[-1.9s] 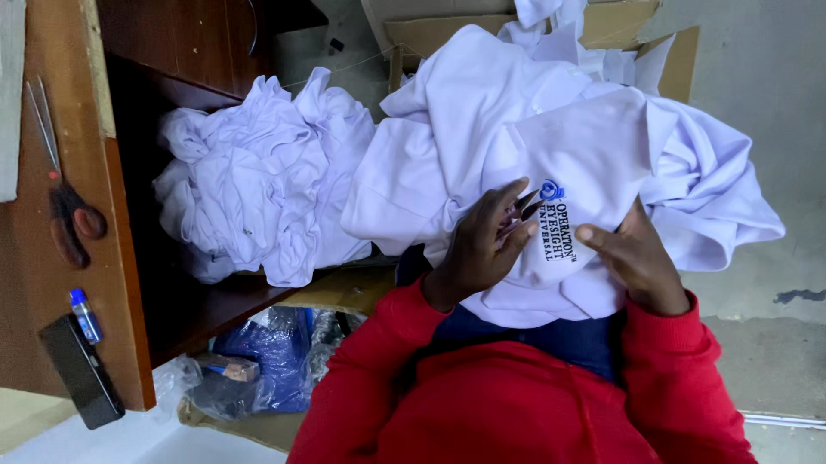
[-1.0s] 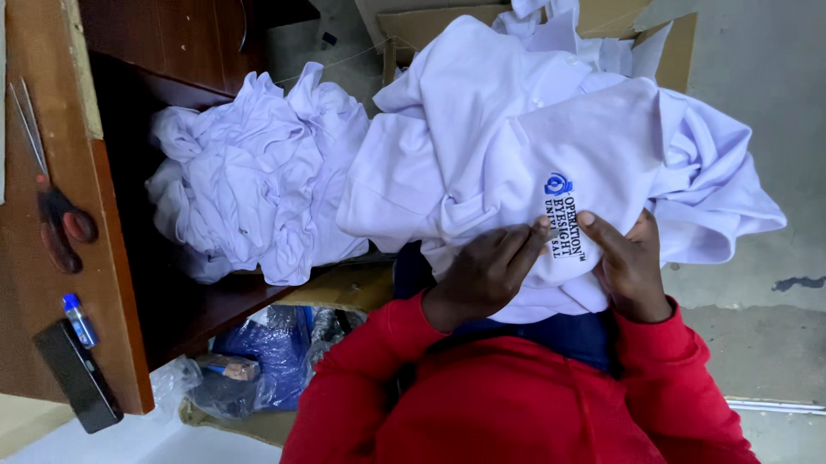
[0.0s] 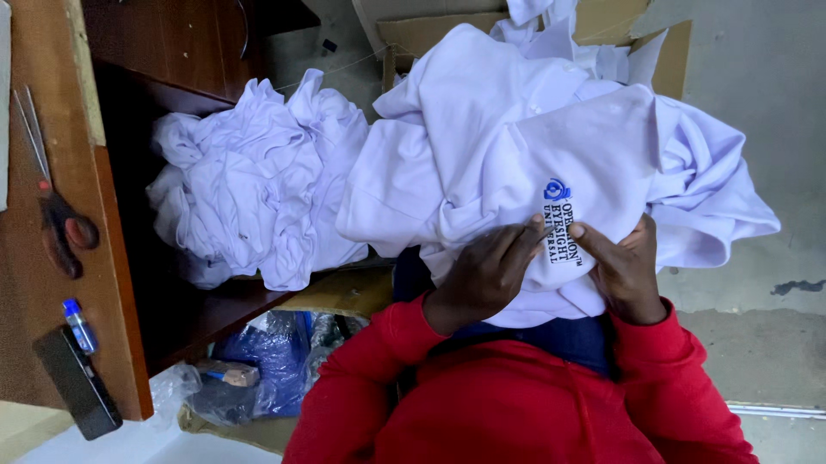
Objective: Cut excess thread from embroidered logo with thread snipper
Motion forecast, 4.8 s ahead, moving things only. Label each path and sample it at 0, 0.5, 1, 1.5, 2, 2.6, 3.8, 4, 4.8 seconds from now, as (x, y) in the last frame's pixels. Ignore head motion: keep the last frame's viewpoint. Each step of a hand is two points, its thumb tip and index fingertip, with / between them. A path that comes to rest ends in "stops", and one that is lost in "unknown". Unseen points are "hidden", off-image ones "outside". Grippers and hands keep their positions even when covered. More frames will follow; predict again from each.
thread snipper: (542, 235) (552, 251) (551, 251) (552, 247) (551, 249) (551, 260) (557, 264) (558, 265) (559, 256)
left hand: (544, 245)/(549, 222) (557, 265)/(557, 233) (551, 266)/(556, 237) (558, 259)/(563, 235) (558, 255)/(562, 232) (552, 272)/(557, 244) (563, 280)/(561, 247) (564, 279)/(561, 247) (564, 269)/(566, 241)
right hand: (571, 227)/(577, 198) (579, 226)/(581, 208) (577, 226)/(576, 207) (568, 229)/(569, 208) (574, 229)/(573, 206) (572, 223)/(581, 212) (557, 229)/(582, 217) (560, 229)/(586, 216) (559, 222)/(579, 209)

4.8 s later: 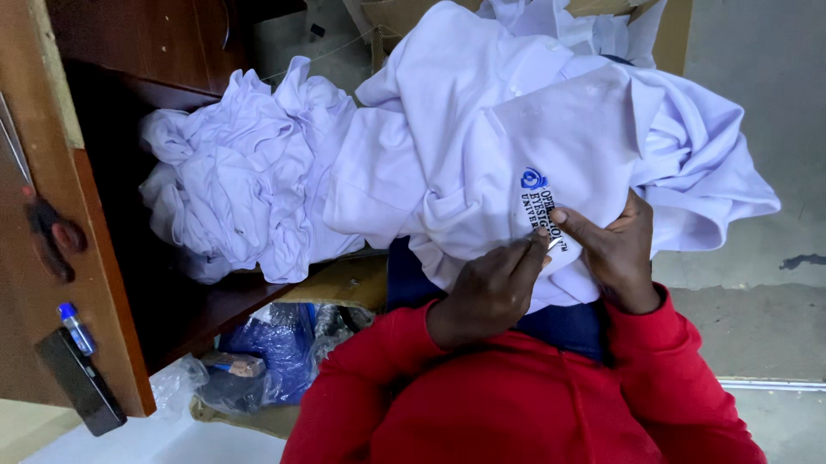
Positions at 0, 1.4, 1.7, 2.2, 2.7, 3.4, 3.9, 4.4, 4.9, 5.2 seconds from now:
thread snipper: (549, 245) (541, 247) (540, 250) (537, 254) (534, 254) (534, 255) (533, 254) (533, 253) (535, 247) (536, 247)
left hand: (554, 258)/(555, 229) (549, 257)/(549, 226) (544, 262)/(543, 233) (539, 267)/(540, 241) (536, 266)/(539, 244) (537, 267)/(541, 244) (536, 266)/(537, 245) (537, 262)/(537, 245) (541, 258)/(543, 242) (536, 258)/(545, 244)
right hand: (549, 209)/(570, 193) (554, 205)/(564, 193) (560, 206)/(565, 193) (559, 213)/(563, 198) (554, 213)/(556, 195) (556, 214)/(552, 190) (551, 216)/(549, 190) (552, 213)/(550, 186) stops

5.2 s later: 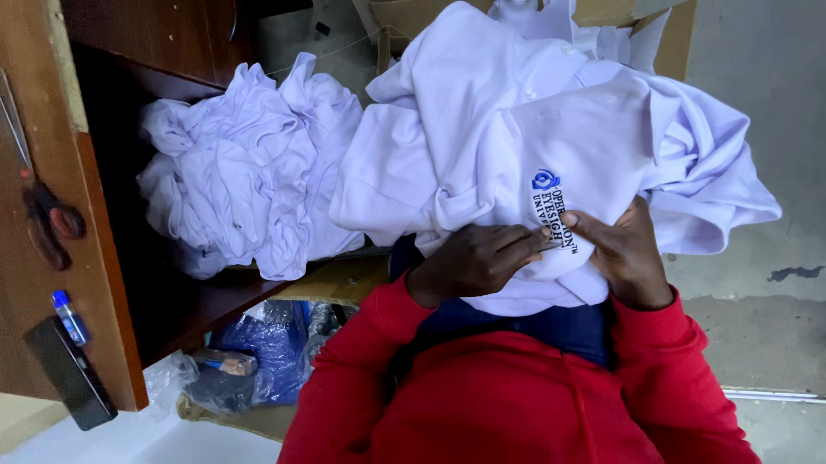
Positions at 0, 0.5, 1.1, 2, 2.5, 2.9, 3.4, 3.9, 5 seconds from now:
thread snipper: (542, 245) (547, 242) (527, 259) (529, 257) (527, 263) (519, 242) (518, 239) (534, 241) (486, 210)
white polo shirt with logo: (546, 173) (546, 173) (547, 173) (546, 174) (546, 175) (547, 175) (545, 175) (548, 174) (542, 147)
left hand: (543, 256)/(551, 242) (540, 250)/(549, 236) (529, 272)/(530, 247) (531, 268)/(531, 247) (525, 277)/(533, 244) (527, 255)/(547, 245) (523, 255)/(537, 246) (541, 252)/(550, 240) (463, 208)/(482, 201)
right hand: (561, 209)/(561, 179) (565, 209)/(564, 188) (581, 211)/(572, 203) (592, 207)/(581, 202) (564, 228)/(568, 191) (568, 228)/(567, 203) (560, 227)/(560, 212) (563, 225)/(576, 205) (627, 197)/(641, 162)

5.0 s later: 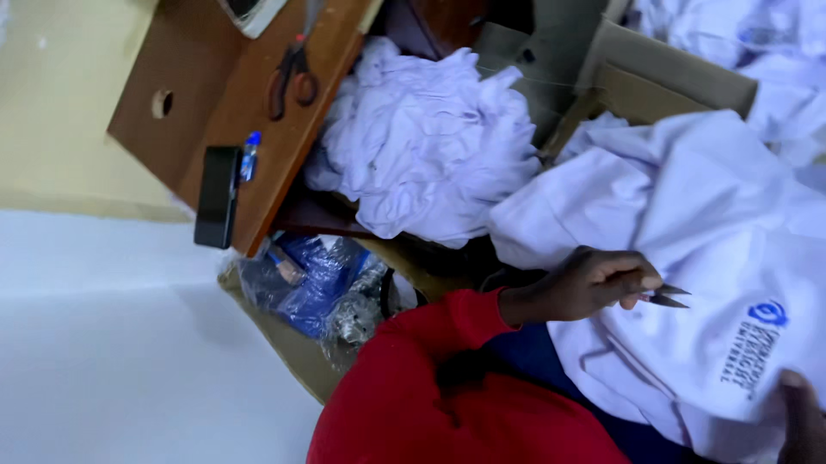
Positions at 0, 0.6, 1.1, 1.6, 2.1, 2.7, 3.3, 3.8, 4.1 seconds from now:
thread snipper: (661, 295) (651, 375) (642, 456) (597, 354) (711, 345) (645, 219) (502, 208) (429, 203) (644, 324)
white polo shirt with logo: (716, 277) (734, 284) (734, 284) (734, 284) (755, 284) (741, 325) outside stops
white polo shirt with logo: (445, 148) (431, 143) (625, 289) (592, 248) (627, 242) (597, 217) (606, 270) (575, 262) (666, 192)
left hand: (646, 280)/(656, 286) (422, 155)/(421, 159) (630, 441)/(635, 440) (599, 344)/(622, 330) (718, 338)/(694, 327) (676, 226)/(658, 224) (626, 352)/(653, 357) (456, 202)/(457, 194) (680, 308)/(728, 305)
right hand: (780, 371)/(810, 351) (790, 350)/(814, 332) (779, 372)/(678, 298) (753, 350)/(735, 341) (727, 330)/(692, 331) outside/(820, 406) (670, 363)/(660, 336) (652, 347)/(650, 335) (673, 401)/(754, 355)

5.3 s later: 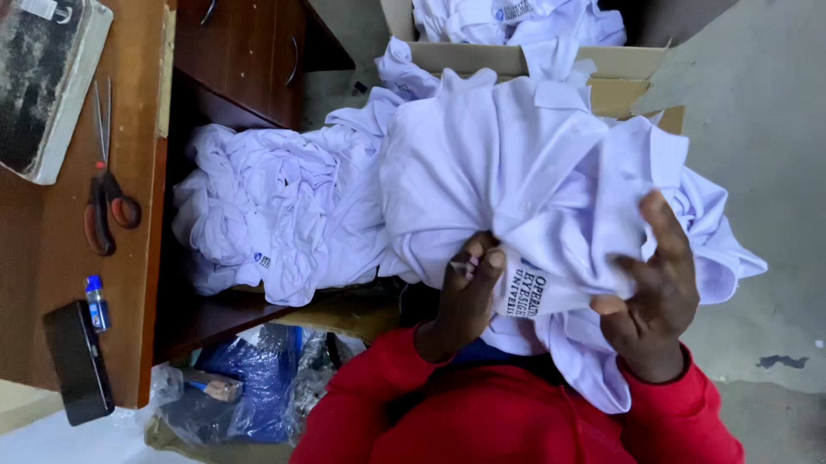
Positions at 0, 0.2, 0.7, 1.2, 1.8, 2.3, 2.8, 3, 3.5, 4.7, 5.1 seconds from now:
thread snipper: (462, 266) (438, 269) hidden hidden (528, 236) (541, 248) stops
left hand: (499, 257)/(503, 267) (472, 252)/(476, 247) (518, 231)/(512, 227) (518, 299)/(554, 268) (538, 244)/(546, 220) (538, 259)/(543, 224) (536, 259)/(540, 225) stops
right hand: (597, 298)/(630, 247) (632, 279)/(607, 191) (564, 256)/(544, 238) (571, 271)/(578, 226) (559, 230)/(561, 197) (580, 227)/(591, 190) (577, 228)/(586, 192) (576, 228)/(585, 192) (575, 230)/(581, 193) stops

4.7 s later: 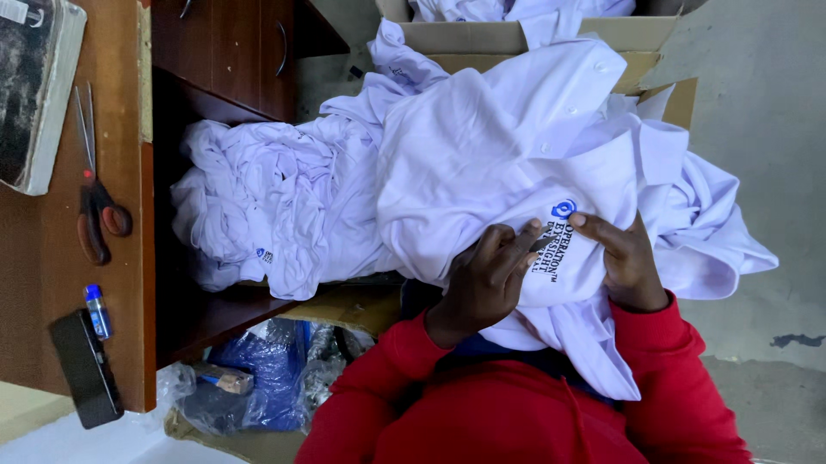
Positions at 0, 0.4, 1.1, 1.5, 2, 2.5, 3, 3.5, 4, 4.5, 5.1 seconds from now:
left hand: (534, 256)/(541, 223) (534, 255)/(543, 223) (529, 248)/(539, 220) (530, 246)/(545, 223) (530, 256)/(543, 230) (528, 248)/(545, 230) (522, 241)/(536, 222) (527, 244)/(540, 224) (523, 259)/(542, 233) (531, 258)/(544, 242) (527, 252)/(543, 237)

